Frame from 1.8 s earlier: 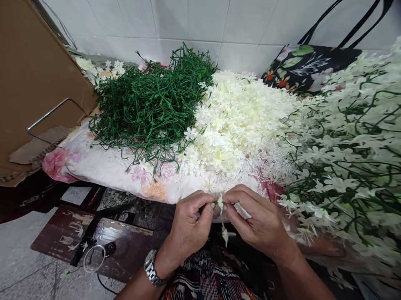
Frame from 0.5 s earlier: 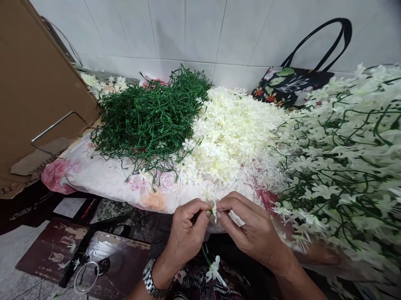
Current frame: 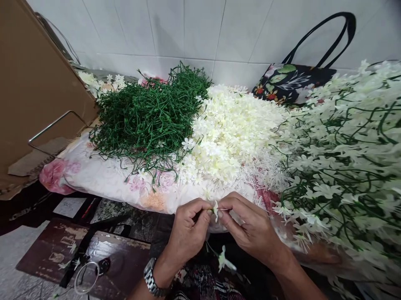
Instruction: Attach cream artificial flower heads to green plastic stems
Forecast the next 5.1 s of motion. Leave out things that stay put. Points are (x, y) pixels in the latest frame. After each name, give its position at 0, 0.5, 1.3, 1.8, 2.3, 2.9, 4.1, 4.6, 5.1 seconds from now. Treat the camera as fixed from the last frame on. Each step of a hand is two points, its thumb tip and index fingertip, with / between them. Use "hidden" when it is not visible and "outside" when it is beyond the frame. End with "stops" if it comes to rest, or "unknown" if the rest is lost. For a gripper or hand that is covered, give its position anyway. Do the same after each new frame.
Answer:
cream flower head: hidden hidden (206, 193) (207, 193) (208, 194) (201, 196) (216, 203) (216, 207) (212, 212)
left hand: (208, 210)/(214, 219) (202, 207)/(200, 208) (198, 198)/(203, 198) (201, 192)/(208, 199) (201, 193)/(206, 199) (195, 195)/(198, 196) (213, 203)/(214, 201) (211, 207)/(220, 209) (209, 210)/(215, 209)
right hand: (222, 210)/(218, 215) (253, 225)/(247, 225) unknown

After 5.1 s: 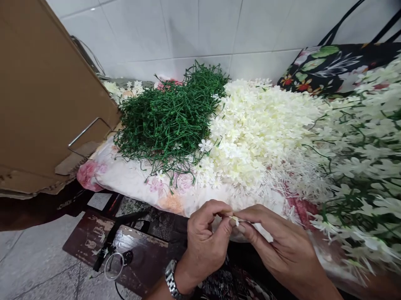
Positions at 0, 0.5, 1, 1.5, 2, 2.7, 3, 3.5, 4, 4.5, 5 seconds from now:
cream flower head: (234, 221) (247, 215) (244, 215) (241, 215) (238, 218) (238, 223) (241, 240) (248, 241) (256, 241) (257, 246) (252, 239)
green plastic stem: hidden hidden (190, 195) (193, 194) (190, 196) (218, 237) (231, 240) (240, 231) (234, 234) (246, 243) (243, 236)
left hand: (231, 218)/(238, 218) (165, 183)/(170, 187) (178, 195)/(185, 200) (178, 192)/(185, 195) (175, 198)/(180, 209) (198, 235)/(210, 232) (211, 226)/(225, 223) (240, 234)/(245, 239) (226, 233)/(234, 243) (237, 239)/(243, 250) (235, 233)/(244, 248)
right hand: (242, 223)/(233, 222) (253, 218)/(248, 213) (250, 218)/(245, 215) (248, 216)/(241, 217) (247, 218)/(241, 219) (235, 222)/(231, 225) (245, 240)/(238, 242) (245, 252)/(230, 255) (259, 239)/(255, 244) (264, 244)/(253, 245) (260, 237)/(251, 243)

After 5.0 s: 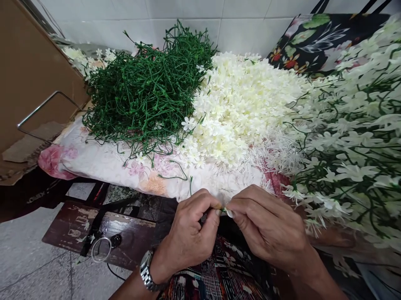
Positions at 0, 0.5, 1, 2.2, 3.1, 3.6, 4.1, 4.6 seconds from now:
cream flower head: (229, 212) (224, 208) (228, 205) (221, 199) (223, 202) (220, 203) (226, 208) (224, 207)
green plastic stem: (221, 210) (218, 206) (223, 204) (217, 199) (218, 203) (216, 203) (221, 207) (220, 208)
left hand: (214, 208)/(222, 220) (212, 205)/(218, 215) (215, 206)/(228, 207) (212, 200)/(222, 210) (214, 201)/(223, 210) (213, 201)/(220, 211) (216, 206)/(225, 217) (213, 208)/(222, 220)
right hand: (236, 209)/(228, 215) (231, 204)/(223, 209) (233, 206)/(226, 204) (225, 199)/(218, 201) (231, 202)/(225, 208) (227, 202)/(222, 208) (235, 208)/(231, 214) (232, 207)/(228, 214)

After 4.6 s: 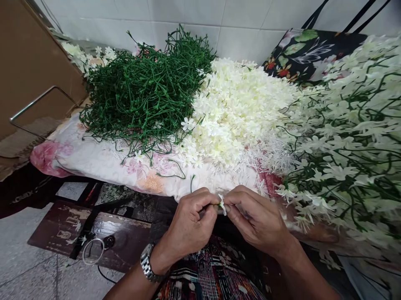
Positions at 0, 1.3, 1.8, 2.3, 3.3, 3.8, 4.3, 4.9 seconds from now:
cream flower head: (222, 204) (225, 203) (223, 201) (221, 198) (205, 221) (192, 209) (198, 209) (208, 208)
green plastic stem: (217, 205) (219, 203) (218, 201) (217, 200) (193, 177) (189, 167) (196, 168) (204, 169)
left hand: (211, 206)/(219, 216) (213, 204)/(225, 214) (211, 201)/(224, 209) (209, 200)/(222, 207) (194, 172)/(198, 178) (197, 165)/(199, 167) (201, 166)/(207, 165) (215, 163)/(219, 158)
right hand: (229, 204)/(226, 210) (233, 202)/(228, 207) (231, 200)/(227, 204) (228, 198)/(224, 201) (243, 196)/(235, 178) (221, 152)/(219, 165) (221, 153)/(217, 162) (230, 158)/(227, 165)

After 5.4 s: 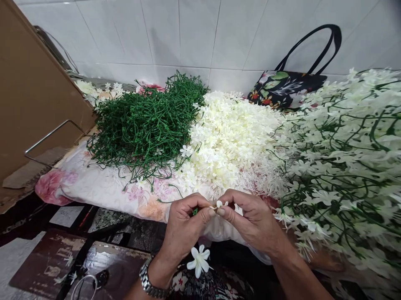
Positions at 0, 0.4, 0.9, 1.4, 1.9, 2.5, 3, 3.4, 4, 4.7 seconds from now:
cream flower head: (199, 261) (189, 265) (185, 263) (183, 261) (198, 263) (204, 271) (201, 276) (196, 280) (191, 277) (196, 280)
green plastic stem: (195, 212) (184, 215) (182, 216) (178, 214) (187, 215) (195, 226) (198, 237) (193, 232) (188, 225) (189, 226)
cream flower head: (217, 206) (207, 210) (199, 211) (195, 209) (206, 209) (212, 210) (214, 215) (214, 218) stops
left hand: (217, 207)/(217, 217) (201, 209)/(200, 221) (194, 210)/(192, 219) (189, 207)/(189, 217) (200, 205)/(201, 216) (206, 213)/(213, 219) (209, 220)/(215, 224) (208, 221)/(212, 227) (207, 217)/(209, 218) (210, 216)/(208, 223)
right hand: (218, 206)/(219, 212) (217, 205)/(210, 207) (222, 180)/(215, 182) (233, 211)/(227, 215) (228, 218)/(223, 223) (223, 212)/(218, 217) (224, 215)/(220, 219) (224, 216)/(220, 224) (221, 219)/(217, 226) (215, 222)/(208, 216)

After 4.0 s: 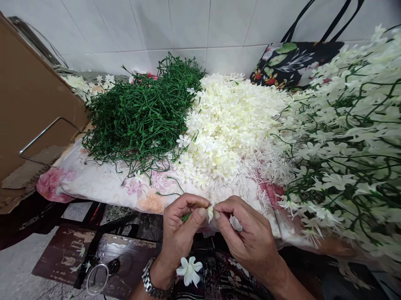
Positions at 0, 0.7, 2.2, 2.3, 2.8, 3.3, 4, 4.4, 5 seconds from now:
cream flower head: (189, 270) (194, 273) (212, 271) (214, 272) (211, 271) (207, 271) (212, 271) (213, 267) (199, 272)
green plastic stem: (186, 217) (187, 219) (210, 209) (215, 211) (216, 211) (218, 217) (218, 217) (216, 215) (211, 216)
cream flower head: (211, 212) (212, 211) (225, 213) (224, 214) (222, 210) (224, 215) (222, 214) (219, 214) (218, 213)
left hand: (205, 209)/(208, 209) (208, 207)/(207, 215) (212, 208)/(216, 220) (214, 210)/(221, 221) (211, 212)/(220, 225) (213, 216)/(214, 234) (211, 220)/(206, 234) (213, 217)/(212, 232) (213, 211)/(210, 232)
right hand: (220, 210)/(216, 217) (214, 213)/(207, 207) (230, 214)/(225, 216) (229, 214)/(223, 216) (230, 208)/(224, 212) (231, 213)/(225, 218) (227, 211)/(225, 220) (225, 211)/(221, 219) (224, 224)/(219, 204)

